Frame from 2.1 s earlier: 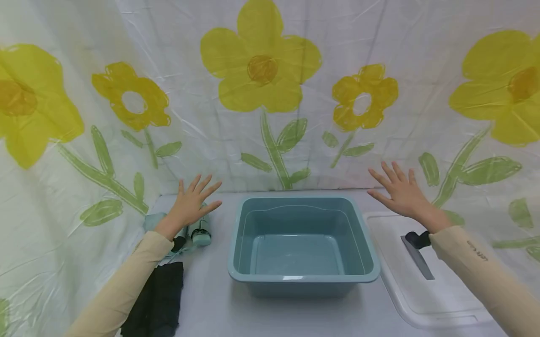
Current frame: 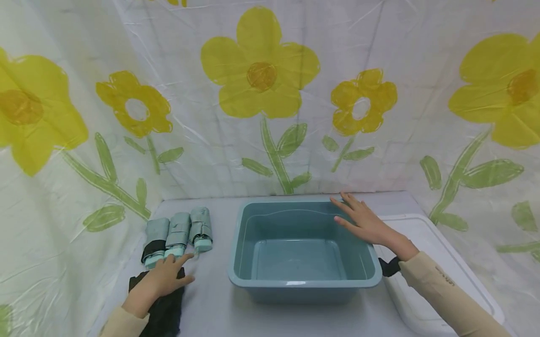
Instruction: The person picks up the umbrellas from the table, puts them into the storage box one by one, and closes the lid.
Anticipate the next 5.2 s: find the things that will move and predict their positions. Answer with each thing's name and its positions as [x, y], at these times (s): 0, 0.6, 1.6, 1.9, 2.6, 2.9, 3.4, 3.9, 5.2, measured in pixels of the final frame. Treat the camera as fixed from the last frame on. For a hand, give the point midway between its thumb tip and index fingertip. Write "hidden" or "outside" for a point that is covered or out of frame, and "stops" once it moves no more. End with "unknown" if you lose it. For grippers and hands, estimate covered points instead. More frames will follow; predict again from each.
black folded umbrella: [170, 305] [170, 305] [175, 298] [177, 293] [190, 266] [195, 255] [210, 238] [230, 225] [285, 223]
left hand: [190, 269] [179, 285] [184, 290] [186, 283] [195, 251] [199, 239] [212, 224] [233, 211] [287, 206]

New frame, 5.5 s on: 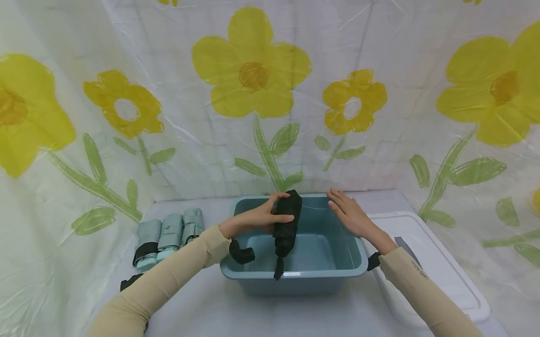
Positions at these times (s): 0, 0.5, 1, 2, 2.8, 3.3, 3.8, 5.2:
black folded umbrella: [287, 222] [299, 228] [311, 236] [327, 247] stops
left hand: [287, 206] [300, 212] [311, 220] [325, 238] [323, 241] [325, 236] [319, 228] [279, 227]

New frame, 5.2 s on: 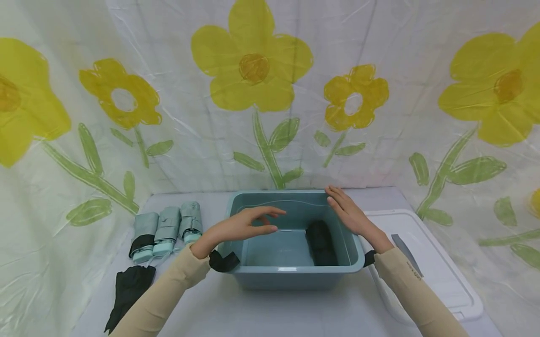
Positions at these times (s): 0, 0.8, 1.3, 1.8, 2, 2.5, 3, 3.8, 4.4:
left hand: [277, 223] [249, 225] [225, 228] [207, 236] [202, 241] [181, 254] [167, 271] [148, 291] [141, 295]

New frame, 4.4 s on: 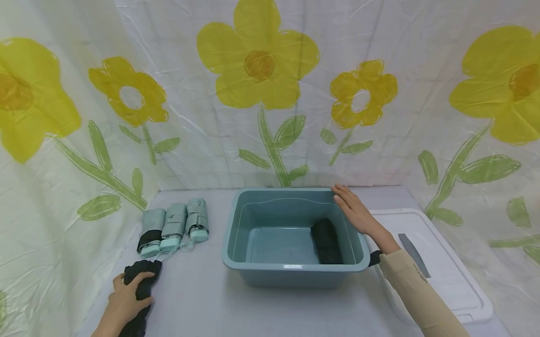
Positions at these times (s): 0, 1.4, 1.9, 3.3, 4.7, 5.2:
black folded umbrella: [138, 297] [160, 274] [166, 264] [204, 237] [231, 221] [240, 220]
left hand: [149, 289] [164, 263] [171, 252] [206, 228] [233, 209] [244, 209]

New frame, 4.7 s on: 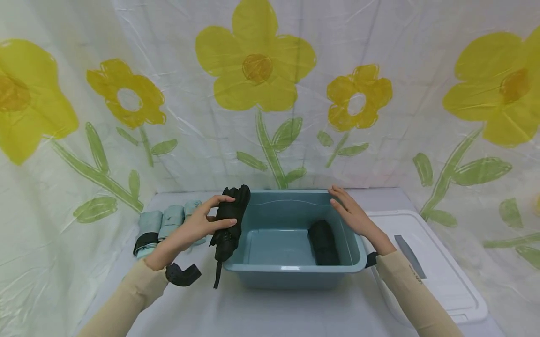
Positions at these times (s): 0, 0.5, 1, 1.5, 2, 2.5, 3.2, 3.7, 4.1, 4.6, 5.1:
black folded umbrella: [229, 222] [239, 221] [251, 219] [261, 219] [270, 220] [281, 222] [295, 227] [299, 236] [301, 241] stops
left hand: [231, 210] [242, 210] [252, 208] [263, 208] [273, 209] [284, 211] [297, 217] [303, 228] [305, 234] [308, 240] [307, 242]

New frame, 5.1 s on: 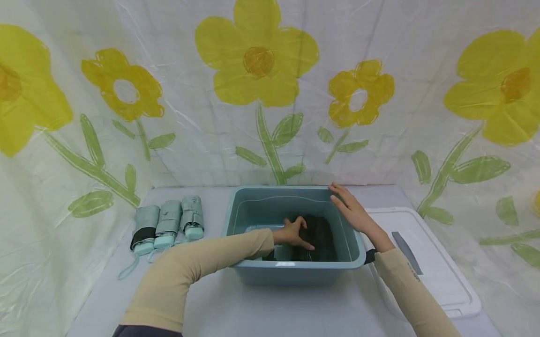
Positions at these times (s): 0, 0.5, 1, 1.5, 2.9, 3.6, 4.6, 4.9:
left hand: [306, 239] [303, 237] [302, 228] [298, 223] [276, 199] [251, 191] [217, 192] [212, 199]

